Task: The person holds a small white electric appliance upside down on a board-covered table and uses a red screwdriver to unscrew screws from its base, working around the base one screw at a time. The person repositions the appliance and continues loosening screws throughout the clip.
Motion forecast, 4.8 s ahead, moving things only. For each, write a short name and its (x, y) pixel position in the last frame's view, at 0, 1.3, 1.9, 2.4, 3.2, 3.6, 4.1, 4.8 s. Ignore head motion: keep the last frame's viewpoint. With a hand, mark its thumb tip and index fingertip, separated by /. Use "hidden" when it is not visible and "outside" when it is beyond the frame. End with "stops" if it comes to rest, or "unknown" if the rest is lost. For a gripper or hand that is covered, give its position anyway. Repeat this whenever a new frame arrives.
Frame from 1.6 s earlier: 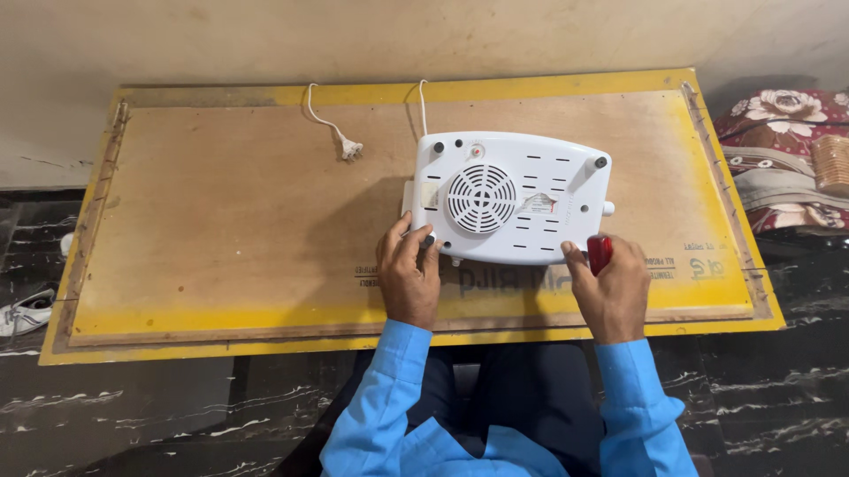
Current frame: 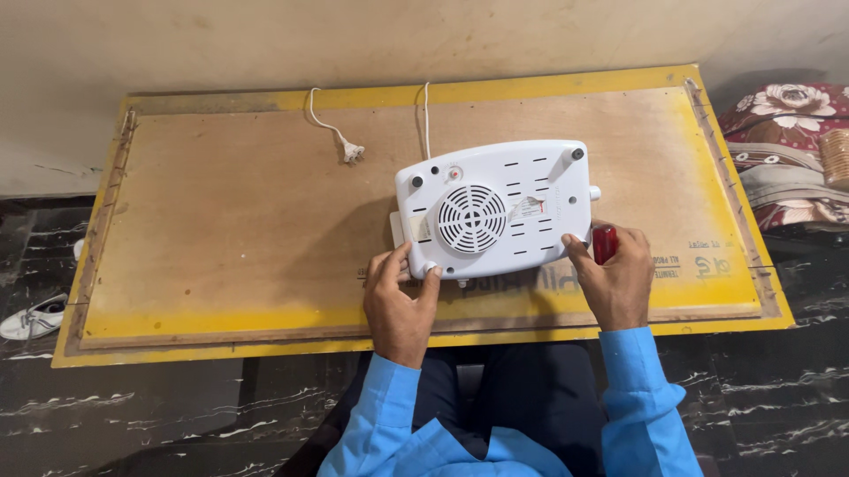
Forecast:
red-handled screwdriver: (604, 244) (705, 266) (652, 231) (623, 225) (612, 219) (607, 226) (615, 227) (608, 225)
left hand: (437, 272)/(410, 243) outside (559, 189)/(549, 131) (557, 177)/(560, 142) (559, 188)/(565, 151) stops
right hand: (567, 241)/(592, 228) (742, 253)/(707, 257) (645, 218)/(677, 215) (606, 236)/(641, 214) (596, 225)/(623, 216) (600, 238)/(607, 222) (597, 241)/(637, 203) (630, 258)/(594, 232)

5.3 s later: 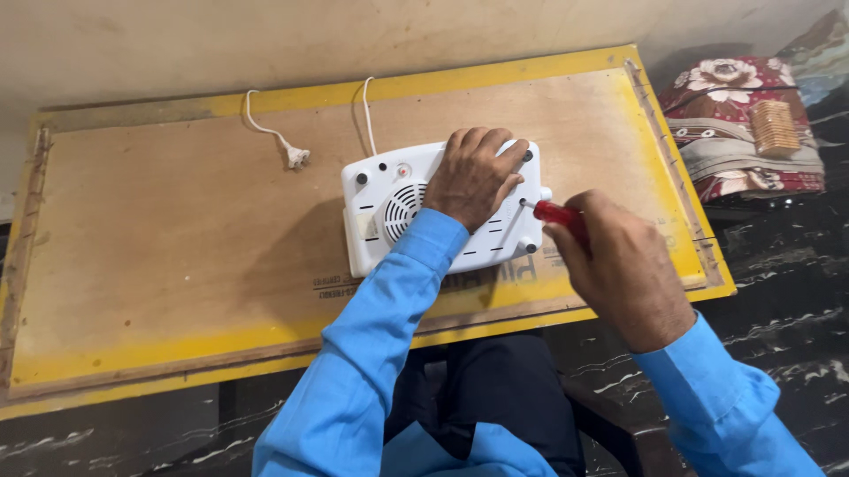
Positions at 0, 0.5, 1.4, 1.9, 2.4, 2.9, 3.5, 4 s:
right hand: (552, 229)/(573, 212) (570, 238)/(555, 207) (578, 238)/(552, 207) (551, 232)/(579, 216) (560, 246)/(554, 201) (566, 232)/(569, 215) (553, 238)/(580, 200) (585, 243)/(554, 216)

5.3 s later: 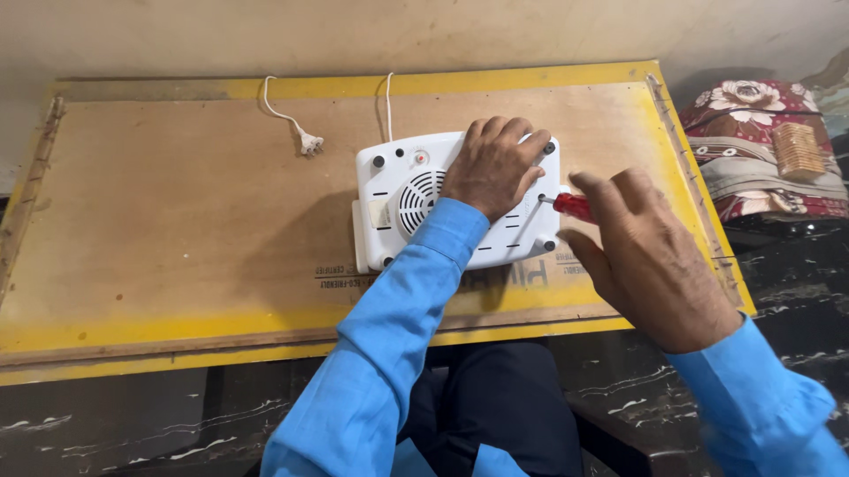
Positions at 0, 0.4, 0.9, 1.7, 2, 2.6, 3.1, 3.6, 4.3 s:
red-handled screwdriver: (577, 207) (583, 209) (565, 226) (578, 211) (567, 211) (574, 213) stops
right hand: (570, 238)/(579, 181) (576, 210)/(605, 213) (589, 258)/(562, 239) (574, 229)/(599, 214) (605, 236)/(576, 214) (580, 232)/(591, 211) (571, 237)/(604, 189) (571, 249)/(574, 203) (578, 235)/(602, 219)

